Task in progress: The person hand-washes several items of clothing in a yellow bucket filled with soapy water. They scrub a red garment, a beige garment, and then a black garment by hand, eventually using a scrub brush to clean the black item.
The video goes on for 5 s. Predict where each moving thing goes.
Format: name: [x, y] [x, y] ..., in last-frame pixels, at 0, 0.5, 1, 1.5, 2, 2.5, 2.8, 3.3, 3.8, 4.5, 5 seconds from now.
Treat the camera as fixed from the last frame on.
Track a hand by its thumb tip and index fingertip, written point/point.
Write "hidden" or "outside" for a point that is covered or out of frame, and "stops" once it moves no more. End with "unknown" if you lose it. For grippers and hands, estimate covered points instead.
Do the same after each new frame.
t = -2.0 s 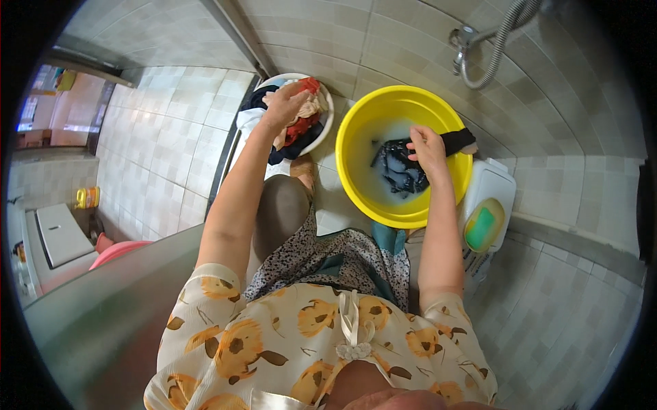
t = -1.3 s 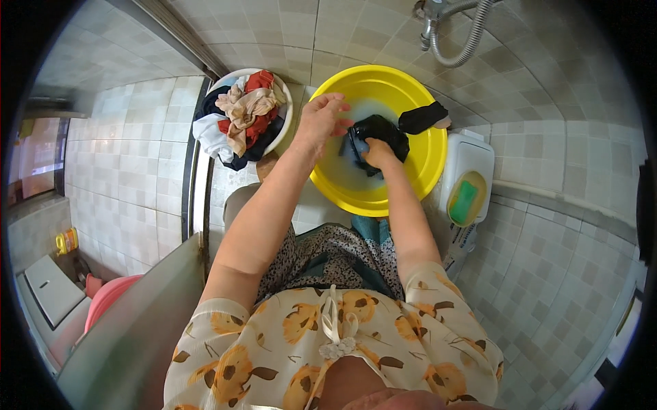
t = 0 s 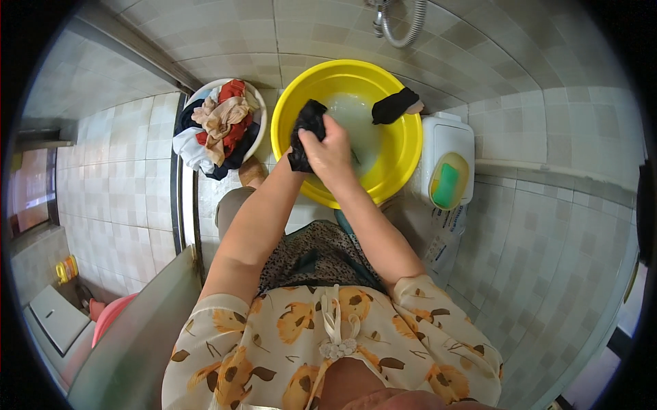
wet black garment: [308, 131] [356, 109] [379, 114] [363, 123] [350, 115] [326, 107] [315, 104] [320, 117] [369, 112] [386, 109] [356, 103]
left hand: [310, 112]/[320, 112] [321, 95]/[323, 93] [339, 132]/[337, 109] [339, 122]/[331, 122] [318, 99]/[323, 103] [299, 72]/[315, 71] [289, 71]/[307, 65] [299, 83]/[302, 64] [347, 149]/[337, 130] [355, 130]/[356, 118] [311, 76]/[320, 83]
right hand: [302, 130]/[309, 120] [397, 90]/[391, 85] [413, 90]/[407, 79] [412, 94]/[411, 88] [419, 92]/[419, 88] [365, 100]/[378, 95] [346, 147]/[355, 135] [370, 127]/[358, 114] [410, 98]/[402, 81] [429, 96]/[413, 84] [427, 88]/[414, 79]

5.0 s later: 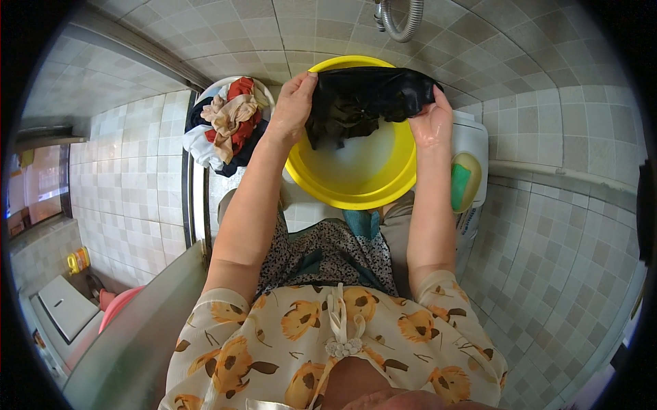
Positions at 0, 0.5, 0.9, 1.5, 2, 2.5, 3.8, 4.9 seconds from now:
wet black garment: [361, 100] [338, 102] [332, 101] [350, 114] [376, 110] [351, 116] [368, 125] [364, 123]
left hand: [314, 73]/[324, 80] [316, 64]/[332, 68] [305, 64]/[317, 71] [327, 120]/[326, 99] [361, 117]/[365, 114] [337, 86]/[344, 90] [353, 142]/[344, 136] [347, 112]/[348, 117]
right hand: [436, 84]/[423, 75] [329, 133]/[341, 128] [332, 135]/[332, 128] [397, 88]/[381, 86] [418, 85]/[402, 77] [386, 89]/[376, 91] [409, 87]/[418, 72] [411, 90]/[403, 84]

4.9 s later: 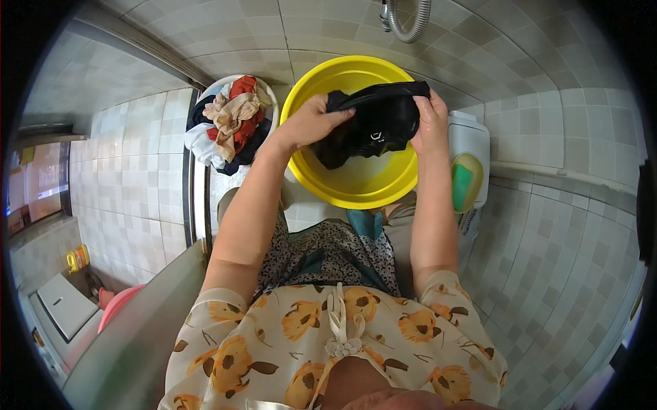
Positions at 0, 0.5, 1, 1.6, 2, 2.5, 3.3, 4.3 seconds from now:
wet black garment: [370, 123] [383, 128] [341, 113] [367, 115] [378, 126] [364, 119] [320, 114] [374, 117]
left hand: [353, 111]/[353, 117] [378, 158]/[370, 151] [330, 81]/[353, 85] [328, 75]/[337, 89] [356, 111]/[345, 107] [338, 85]/[339, 82] [275, 54]/[290, 62] [271, 37]/[284, 45]
right hand: [416, 91]/[408, 84] [410, 87]/[399, 86] [355, 135]/[351, 126] [441, 91]/[426, 80] [436, 91]/[417, 83] [416, 89]/[410, 86] [355, 138]/[352, 132] [492, 88]/[470, 87]

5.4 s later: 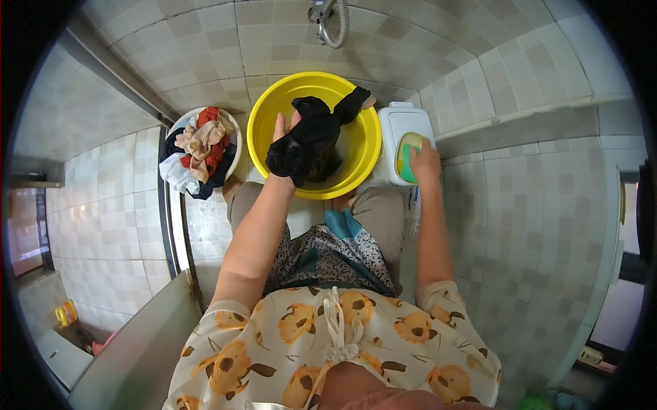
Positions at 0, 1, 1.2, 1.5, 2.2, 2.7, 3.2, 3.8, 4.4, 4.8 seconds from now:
wet black garment: [308, 143] [306, 163] [315, 157] [309, 175] [310, 149] [317, 121] [293, 121] [309, 142] [278, 128] [279, 130]
green soap bar: [409, 163] [293, 128] [330, 113] [299, 129] [357, 144] [369, 124] [285, 135] [345, 136] [309, 163] [332, 127]
left hand: [282, 114]/[313, 103] [273, 121]/[314, 112] [294, 121]/[328, 120] [285, 130]/[300, 132] [323, 132]/[310, 104] [287, 100]/[302, 101] [276, 123]/[299, 115] [323, 131]/[324, 120] [277, 120]/[279, 119] [268, 104]/[287, 98]
right hand: [411, 149]/[422, 140] [286, 134]/[286, 112] [316, 106]/[325, 97] [291, 124]/[299, 123] [340, 124]/[340, 108] [356, 91]/[353, 79] [275, 139]/[282, 124] [327, 118]/[318, 105] [283, 154]/[289, 134] [308, 122]/[314, 108]

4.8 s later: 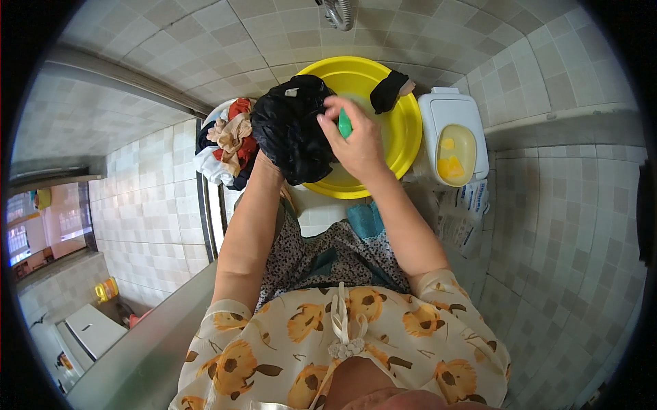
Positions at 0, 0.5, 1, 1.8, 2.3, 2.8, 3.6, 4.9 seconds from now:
wet black garment: [295, 129] [321, 136] [307, 124] [311, 119] [319, 126] [308, 112] [301, 105] [333, 135]
green soap bar: [345, 126] [357, 100] [367, 156] [298, 167] [351, 140] [347, 138] [300, 150] [367, 128]
left hand: [280, 103]/[301, 95] [303, 120]/[326, 111] [273, 113]/[294, 96] [283, 111]/[309, 97] [317, 109]/[335, 106] [290, 100]/[308, 86] [289, 99]/[312, 92] [349, 131]/[351, 117]
right hand: [320, 121]/[327, 105] [346, 85]/[351, 87] [335, 140]/[332, 127] [288, 172]/[285, 156] [333, 85]/[338, 82] [339, 89]/[323, 94] [294, 155]/[283, 135] [333, 90]/[331, 90]

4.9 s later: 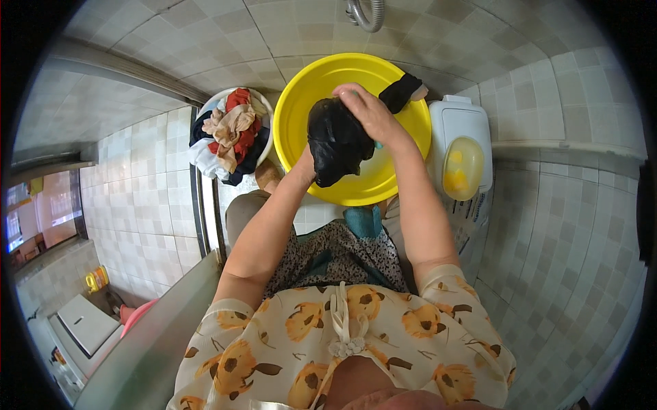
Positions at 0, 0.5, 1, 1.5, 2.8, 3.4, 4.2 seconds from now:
wet black garment: [337, 139] [339, 119] [337, 134] [339, 127] [337, 104] [323, 108] [363, 97]
green soap bar: [376, 140] [395, 98] [365, 129] [459, 162] [449, 172] stops
left hand: [354, 137]/[355, 121] [321, 122]/[322, 112] [320, 98]/[341, 102] [313, 89]/[350, 95] [337, 105]/[344, 109] [323, 106]/[331, 110] [315, 90]/[327, 102]
right hand: [342, 94]/[338, 93] [389, 70]/[396, 60] [355, 81]/[346, 83] [454, 148]/[465, 134] [325, 107]/[336, 116] [302, 120]/[320, 128] [393, 68]/[384, 68]

